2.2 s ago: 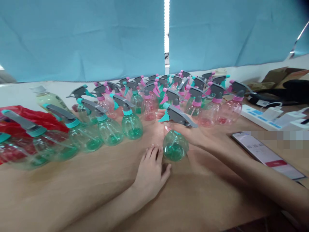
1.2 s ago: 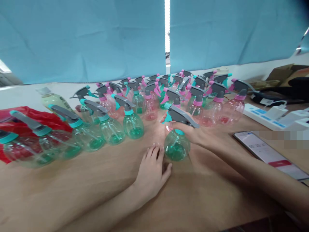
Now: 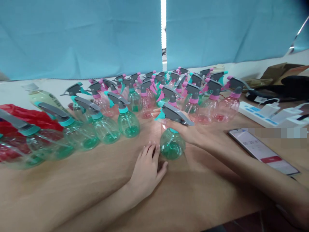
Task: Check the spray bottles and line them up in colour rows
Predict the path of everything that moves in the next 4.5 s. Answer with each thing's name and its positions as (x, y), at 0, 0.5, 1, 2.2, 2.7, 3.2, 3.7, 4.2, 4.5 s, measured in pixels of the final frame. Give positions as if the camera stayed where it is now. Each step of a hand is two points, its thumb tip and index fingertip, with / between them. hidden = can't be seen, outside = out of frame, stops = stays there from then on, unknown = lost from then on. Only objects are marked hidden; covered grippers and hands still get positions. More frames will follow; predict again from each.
right hand: (159, 120)/(157, 118) (160, 122)/(154, 114) (160, 122)/(153, 111) unknown

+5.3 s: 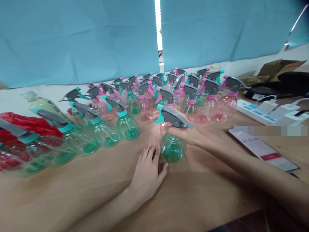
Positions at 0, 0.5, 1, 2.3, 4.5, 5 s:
green spray bottle: (173, 139) (173, 140) (172, 141) (145, 119) (148, 119) (148, 119)
pink spray bottle: (170, 106) (170, 106) (170, 106) (170, 106) (187, 145) (176, 137)
left hand: (165, 164)/(161, 151) (165, 162)/(160, 150) (164, 163)/(159, 150) (144, 172)/(143, 157) (194, 168)/(181, 141) (171, 162)/(165, 146)
right hand: (165, 129)/(164, 119) (159, 134)/(161, 119) (169, 146)/(173, 131) (147, 124)/(151, 108) (180, 125)/(175, 120) (164, 120)/(166, 123)

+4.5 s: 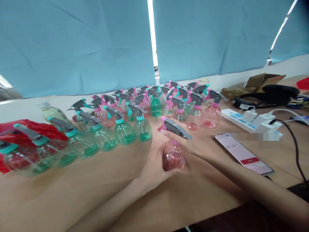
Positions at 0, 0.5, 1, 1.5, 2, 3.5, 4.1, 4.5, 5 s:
pink spray bottle: (174, 150) (161, 141) (161, 141) (161, 142) stops
left hand: (179, 170)/(170, 146) (161, 166)/(157, 151) stops
right hand: (163, 132)/(160, 127) (150, 127)/(153, 130) (152, 126)/(149, 124) (153, 128)/(151, 126) (152, 130)/(146, 121) (152, 129)/(153, 130) (154, 127)/(157, 132) (153, 130)/(150, 124) (153, 131)/(150, 122)

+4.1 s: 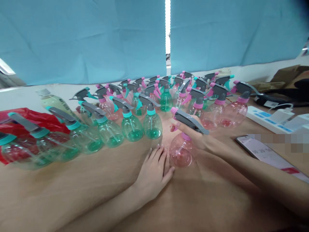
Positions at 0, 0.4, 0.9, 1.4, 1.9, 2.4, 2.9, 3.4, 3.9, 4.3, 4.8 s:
right hand: (173, 123)/(174, 129) (170, 127)/(166, 119) (171, 127)/(166, 116) (170, 128)/(167, 121) (169, 127)/(167, 122) (170, 127)/(173, 129) (172, 125)/(171, 128) (170, 126)/(167, 120) (171, 126)/(168, 120) (171, 126)/(167, 119) (171, 125)/(171, 126)

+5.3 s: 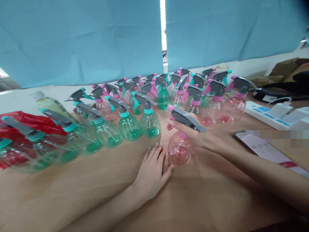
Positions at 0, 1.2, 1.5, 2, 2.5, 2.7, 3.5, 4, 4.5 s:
pink spray bottle: (181, 142) (180, 142) (180, 142) (180, 141) (180, 141) (181, 142) (179, 143) (182, 140) (174, 122)
right hand: (168, 122)/(169, 126) (167, 126)/(170, 125) (167, 125)/(171, 127) (168, 126)/(171, 125) (167, 124)/(170, 125) (168, 123)/(174, 127) (165, 129)/(161, 116) (180, 146)/(181, 127) (172, 123)/(176, 113)

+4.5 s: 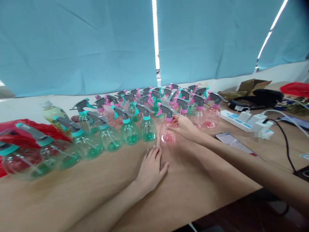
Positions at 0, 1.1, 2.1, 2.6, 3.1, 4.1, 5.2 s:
pink spray bottle: (182, 115) (184, 117) (191, 124) (214, 144) (202, 146) (187, 137) (189, 137)
left hand: (167, 163)/(163, 150) (165, 161)/(162, 149) (172, 154)/(168, 141) unknown
right hand: (166, 128)/(169, 119) (188, 116)/(190, 110) (182, 125)/(187, 121) (195, 140)/(188, 126) (189, 137)/(185, 133) (180, 129)/(178, 126) (181, 130)/(176, 125)

